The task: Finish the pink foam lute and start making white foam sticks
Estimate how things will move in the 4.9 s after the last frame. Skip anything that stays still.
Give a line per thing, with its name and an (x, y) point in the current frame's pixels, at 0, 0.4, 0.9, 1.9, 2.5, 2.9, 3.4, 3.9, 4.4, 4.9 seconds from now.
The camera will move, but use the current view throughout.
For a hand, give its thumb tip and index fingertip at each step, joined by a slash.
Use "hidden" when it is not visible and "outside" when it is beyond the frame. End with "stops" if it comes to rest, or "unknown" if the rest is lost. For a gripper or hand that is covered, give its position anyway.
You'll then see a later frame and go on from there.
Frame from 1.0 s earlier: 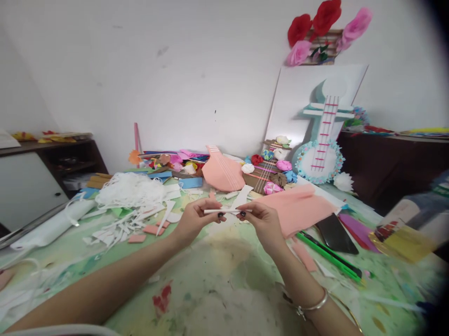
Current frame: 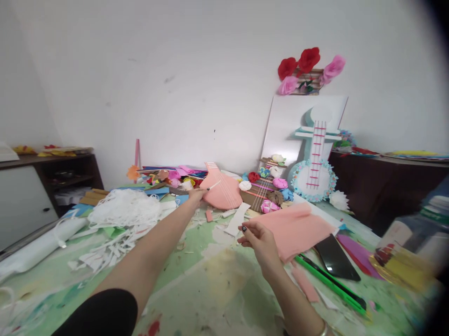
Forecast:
pink foam lute: (218, 189) (217, 189) (222, 224) (222, 240) (224, 242) (228, 244) (229, 246) (228, 245) (230, 247) (232, 249)
white foam stick: (212, 196) (208, 186) (202, 212) (247, 184) (252, 184) (254, 184) (256, 185) (257, 185) (262, 188) (267, 191)
right hand: (242, 225)/(243, 226) (241, 225)/(242, 226) (257, 219)/(261, 207) (253, 222)/(251, 211) (257, 221)/(257, 207) (258, 224)/(278, 189) (258, 224)/(277, 189) (258, 224)/(277, 189) (255, 227)/(266, 192) (256, 228)/(276, 190)

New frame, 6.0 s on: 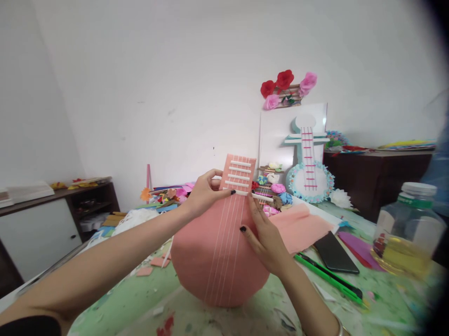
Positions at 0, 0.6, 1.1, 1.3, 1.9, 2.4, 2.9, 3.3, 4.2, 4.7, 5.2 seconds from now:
pink foam lute: (222, 243) (217, 247) (213, 252) stops
white foam stick: (248, 194) (226, 193) (225, 218) (223, 227) (223, 228) (219, 224) (218, 225) (217, 225) (228, 235) (229, 238) (231, 240)
gold-handled scissors: (288, 325) (288, 325) (288, 325) (288, 325) (288, 325) (288, 325) (289, 321) (284, 314) (221, 266) (226, 269) (230, 268)
left hand: (236, 190)/(229, 180) (217, 188)/(213, 190) (227, 222)/(229, 221) (222, 228)/(224, 227) (220, 228)/(221, 229) (213, 222)/(213, 223) (211, 221)/(212, 224) (211, 222)/(212, 224) (227, 240)/(227, 244) (229, 244)/(228, 248) (229, 244)/(229, 250)
right hand: (243, 224)/(252, 193) (251, 222)/(249, 196) (239, 229)/(226, 219) (233, 235)/(222, 224) (226, 243)/(218, 227) (339, 329)/(327, 322) outside outside (224, 269)/(238, 278) (226, 267)/(241, 282) (227, 267)/(243, 285)

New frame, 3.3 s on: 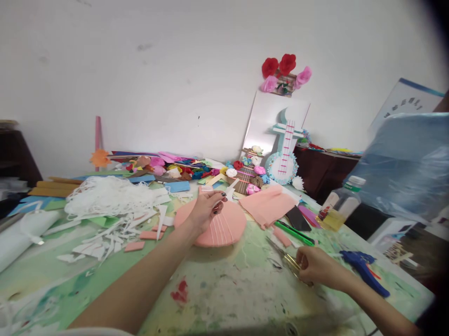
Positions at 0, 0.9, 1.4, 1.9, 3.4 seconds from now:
white foam stick: (232, 199) (243, 208) (245, 210) (245, 212) (246, 223)
gold-handled scissors: (289, 260) (255, 233) (256, 235) (256, 234) (261, 242)
left hand: (227, 196)/(224, 198) (244, 211)/(242, 215) (247, 215)/(243, 218) (246, 215)/(243, 220) (253, 220)/(252, 218)
right hand: (306, 277)/(299, 269) (242, 235)/(250, 241) (243, 234)/(252, 244) (243, 233)/(253, 246) (250, 219)/(245, 213)

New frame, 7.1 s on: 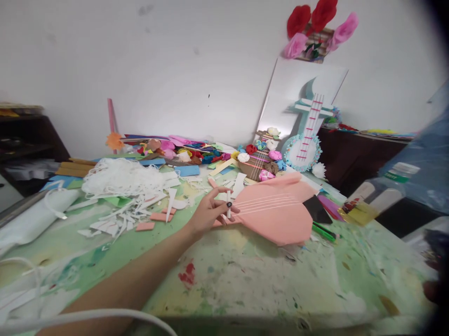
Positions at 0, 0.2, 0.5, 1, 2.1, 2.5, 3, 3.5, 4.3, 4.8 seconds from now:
white foam stick: (229, 204) (233, 211) (238, 217) (246, 223) (237, 214) stops
blue hot glue gun: hidden (407, 244) (275, 199) (269, 199) (279, 200) (277, 203) stops
left hand: (235, 203)/(232, 193) (240, 209)/(234, 202) (246, 217)/(236, 217) (251, 241)/(247, 209) (243, 233)/(238, 200) (240, 227)/(235, 195) stops

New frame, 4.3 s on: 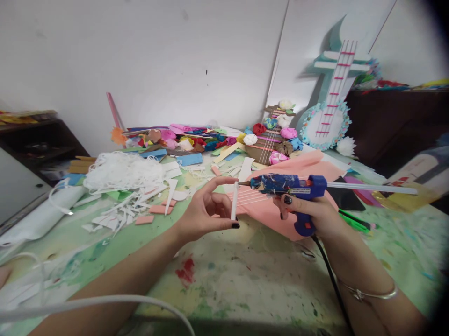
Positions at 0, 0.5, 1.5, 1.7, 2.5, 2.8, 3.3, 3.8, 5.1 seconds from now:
blue hot glue gun: (292, 189) (291, 193) (288, 193) (287, 199) (287, 197) (287, 204) stops
right hand: (279, 198)/(283, 211) (280, 202)/(280, 209) (278, 204)/(278, 209) (279, 212)/(277, 210) (281, 210)/(267, 203) (284, 219)/(271, 220) (284, 219)/(274, 218) stops

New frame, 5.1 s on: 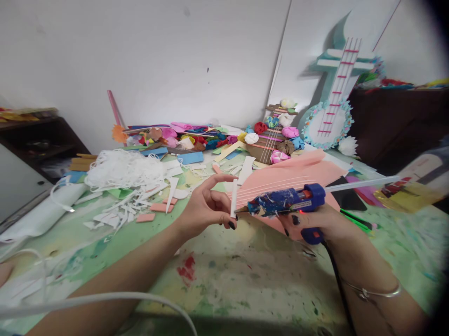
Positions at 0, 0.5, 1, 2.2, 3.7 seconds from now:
white foam stick: (234, 199) (235, 197) (238, 200) (245, 211) (249, 211)
blue hot glue gun: (290, 203) (366, 229) (411, 244) (437, 266) (437, 266)
left hand: (238, 223)/(235, 180) (236, 221)/(235, 177) (236, 225)/(242, 180) (246, 240)/(252, 190) (250, 235)/(252, 193)

